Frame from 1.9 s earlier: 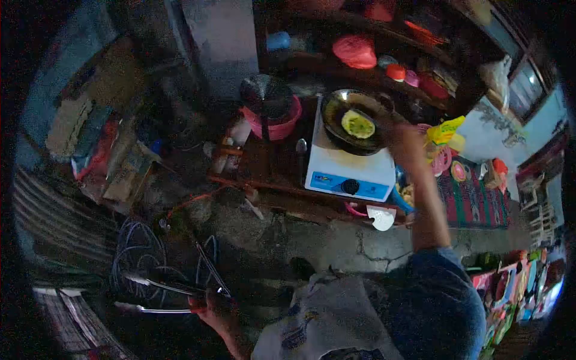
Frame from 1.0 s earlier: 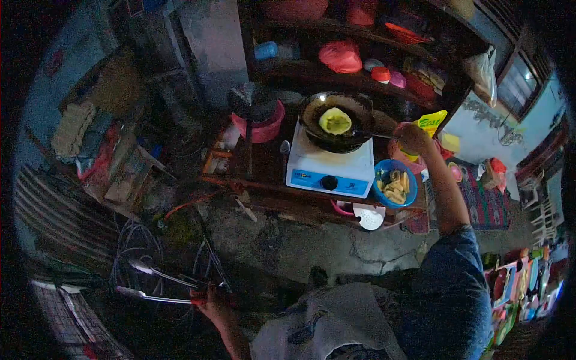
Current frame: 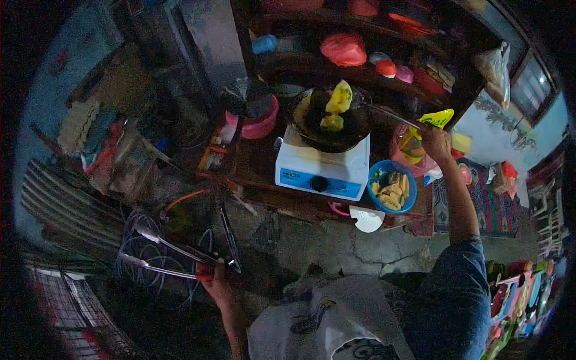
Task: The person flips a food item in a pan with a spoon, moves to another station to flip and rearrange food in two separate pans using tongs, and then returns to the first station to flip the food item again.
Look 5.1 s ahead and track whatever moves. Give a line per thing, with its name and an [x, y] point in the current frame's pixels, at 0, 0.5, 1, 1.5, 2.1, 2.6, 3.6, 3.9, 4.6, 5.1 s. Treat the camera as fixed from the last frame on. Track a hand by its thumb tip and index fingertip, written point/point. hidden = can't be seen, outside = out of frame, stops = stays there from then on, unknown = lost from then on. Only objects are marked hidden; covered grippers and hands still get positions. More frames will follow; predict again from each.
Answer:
steel tongs with red grip: [176, 260] [160, 246] [172, 204] [453, 169] [517, 195] [539, 205] [557, 219] [559, 227] hidden hidden
black tongs: [225, 236] [208, 231] [233, 199] [464, 205] [519, 220] [540, 252] hidden hidden hidden hidden
long metal cooking spoon: [389, 113] [382, 127] [364, 146] hidden hidden hidden hidden hidden hidden hidden
flat yellow fritter: [339, 99] [331, 121] [331, 121] [331, 121] hidden hidden hidden hidden hidden hidden
left hand: [218, 258]/[208, 255] [199, 247]/[190, 243] [213, 217]/[197, 200] [457, 202]/[456, 189] [514, 214]/[513, 209] [538, 209]/[536, 213] [556, 217]/[554, 222] [558, 226]/[556, 229] unknown
right hand: [423, 135]/[417, 125] [415, 153]/[409, 139] [375, 170]/[374, 156] [469, 231]/[463, 215] [518, 219]/[516, 213] [539, 248]/[539, 250] unknown

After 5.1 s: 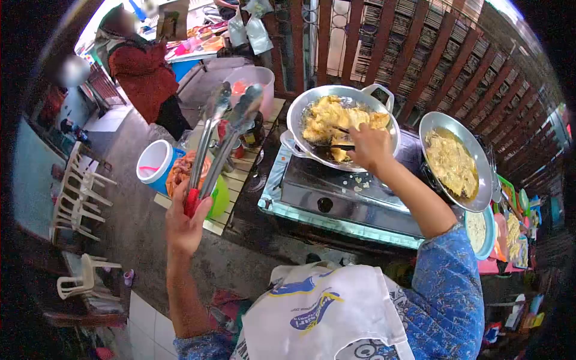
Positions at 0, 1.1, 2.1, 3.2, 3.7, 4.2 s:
steel tongs with red grip: [213, 148] [235, 136] [271, 139] [281, 135] [322, 137] [336, 138]
black tongs: [342, 139] [386, 144] [377, 140] [387, 147] [395, 131] [401, 133]
left hand: [204, 197]/[192, 177] [216, 169]/[203, 144] [249, 172]/[233, 147] [263, 166]/[245, 140] [298, 162]/[283, 132] [324, 150]/[319, 133]
right hand: [351, 152]/[355, 132] [394, 150]/[410, 145] [392, 152]/[388, 131] [398, 156]/[405, 142] [410, 143]/[405, 122] [410, 144]/[411, 127]

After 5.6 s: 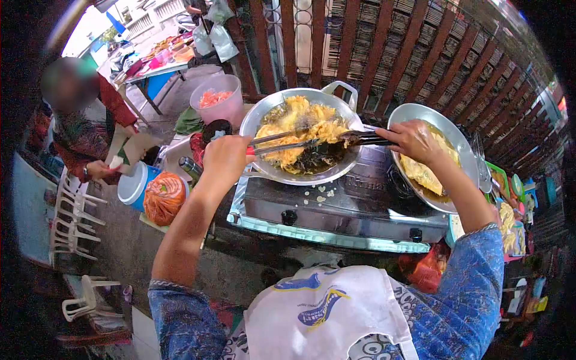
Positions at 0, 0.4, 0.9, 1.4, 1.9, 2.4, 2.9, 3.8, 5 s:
steel tongs with red grip: [277, 143] [276, 145] [282, 150] [279, 150] [276, 150] [269, 152] [269, 151] [272, 149] [258, 152]
black tongs: [369, 139] [371, 139] [373, 141] [384, 140] [375, 125] [350, 141] [358, 143] [364, 144] [364, 105]
golden battered fried piece: [329, 132] [331, 134] [333, 137] [337, 136] [340, 130] [340, 128] hidden hidden hidden
golden battered fried piece: hidden hidden hidden hidden hidden hidden [319, 146] [322, 153] [319, 111]
left hand: [254, 157]/[248, 142] [251, 160]/[244, 146] [268, 165]/[255, 153] [260, 163]/[249, 150] [257, 165]/[248, 152] [253, 164]/[248, 156] [251, 160]/[246, 154] [254, 156]/[248, 150] [238, 164]/[233, 154]
right hand: [390, 146]/[380, 128] [395, 145]/[385, 129] [398, 148]/[387, 131] [410, 146]/[400, 130] [394, 133]/[395, 127] [371, 150]/[361, 130] [377, 152]/[365, 133] [390, 149]/[377, 131] [379, 118]/[384, 106]

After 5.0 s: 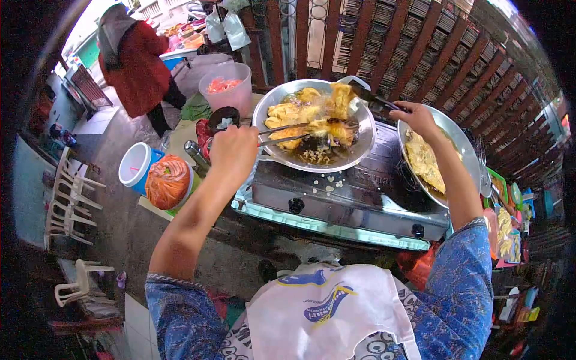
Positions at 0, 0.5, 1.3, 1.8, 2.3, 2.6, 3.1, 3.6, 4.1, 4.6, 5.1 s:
steel tongs with red grip: [275, 136] [273, 146] [275, 140] [279, 146] [274, 143] [274, 153] [267, 153] [245, 146] [237, 145] [229, 142] [217, 143]
black tongs: [378, 100] [396, 109] [361, 149] [363, 151] [374, 148] [396, 111] [374, 95] [368, 136] [350, 150] [364, 130] [321, 149]
golden battered fried piece: [341, 99] [346, 116] [346, 116] [346, 116] [346, 116] hidden hidden hidden hidden hidden hidden
golden battered fried piece: hidden hidden [328, 142] [328, 142] [334, 149] [354, 99] [347, 99] [332, 95] stops
left hand: [254, 146]/[249, 136] [255, 150]/[253, 146] [250, 157]/[247, 132] [260, 158]/[251, 147] [254, 153]/[249, 143] [258, 163]/[254, 153] [245, 177]/[240, 149] [232, 180]/[214, 155] [224, 181]/[209, 163] [215, 179]/[203, 158] [204, 179]/[193, 160]
right hand: [392, 114]/[396, 103] [398, 119]/[401, 107] [385, 158]/[375, 139] [391, 160]/[380, 143] [402, 159]/[394, 140] [410, 126]/[413, 111] [388, 102]/[394, 98] [381, 142]/[380, 120] [376, 161]/[361, 137] [382, 137]/[385, 128] [329, 164]/[338, 144]

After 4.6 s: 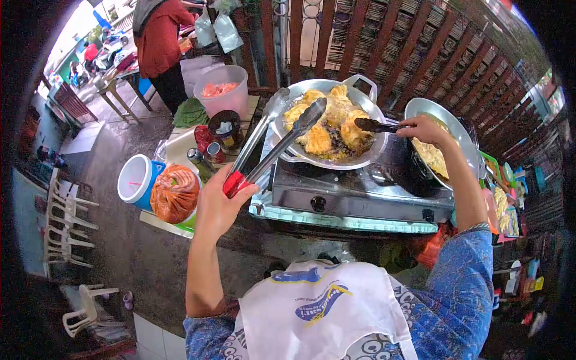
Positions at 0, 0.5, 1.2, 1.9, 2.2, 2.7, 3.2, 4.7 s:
steel tongs with red grip: [265, 146] [250, 148] [239, 147] [239, 149] [242, 150] [235, 149] [237, 150] [266, 152]
black tongs: [382, 127] [349, 148] [334, 137] [322, 144] [329, 138] [343, 134] [360, 125] [376, 110]
left hand: [256, 185]/[236, 165] [241, 187]/[222, 167] [229, 187]/[211, 166] [229, 191]/[211, 168] [231, 192]/[212, 169] [227, 190]/[210, 169] [227, 192]/[210, 170] [259, 197]/[234, 175]
right hand: [399, 133]/[399, 124] [359, 161]/[364, 142] [345, 150]/[352, 133] [334, 158]/[341, 135] [338, 148]/[345, 132] [355, 145]/[360, 135] [366, 138]/[377, 126] [383, 109]/[387, 112]

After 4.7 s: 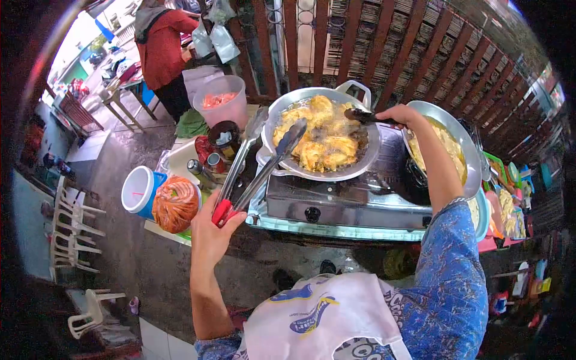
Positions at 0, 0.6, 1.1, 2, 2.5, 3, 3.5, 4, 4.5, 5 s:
steel tongs with red grip: [250, 167] [259, 160] [258, 161] [251, 169] [255, 169] [269, 161] [266, 167] [254, 172] [252, 172] [257, 168]
black tongs: [369, 117] [380, 129] [380, 124] [365, 111] [359, 101] [383, 116] [357, 118] [355, 108] [364, 106] [346, 97]
small battered fried piece: [347, 117] [358, 126] [361, 124] [359, 142] [359, 142] [359, 142] hidden hidden hidden hidden
small battered fried piece: hidden hidden hidden [330, 110] [331, 104] [355, 120] [360, 127] stops
golden battered fried piece: hidden hidden hidden hidden hidden hidden [315, 111] [315, 111] [326, 107] [331, 116]
left hand: [243, 212]/[221, 190] [252, 206]/[230, 185] [252, 205]/[231, 184] [248, 216]/[224, 194] [255, 215]/[229, 196] [267, 208]/[240, 188] [267, 213]/[238, 193] [256, 218]/[231, 199] [255, 218]/[228, 199] [258, 215]/[233, 195]
right hand: [376, 115]/[381, 118] [401, 139]/[392, 123] [394, 126]/[401, 129] [379, 114]/[385, 109] [373, 106]/[375, 97] [408, 115]/[393, 104] [376, 126]/[373, 105] [370, 111]/[369, 100] [375, 101]/[383, 105] [359, 106]/[354, 85]

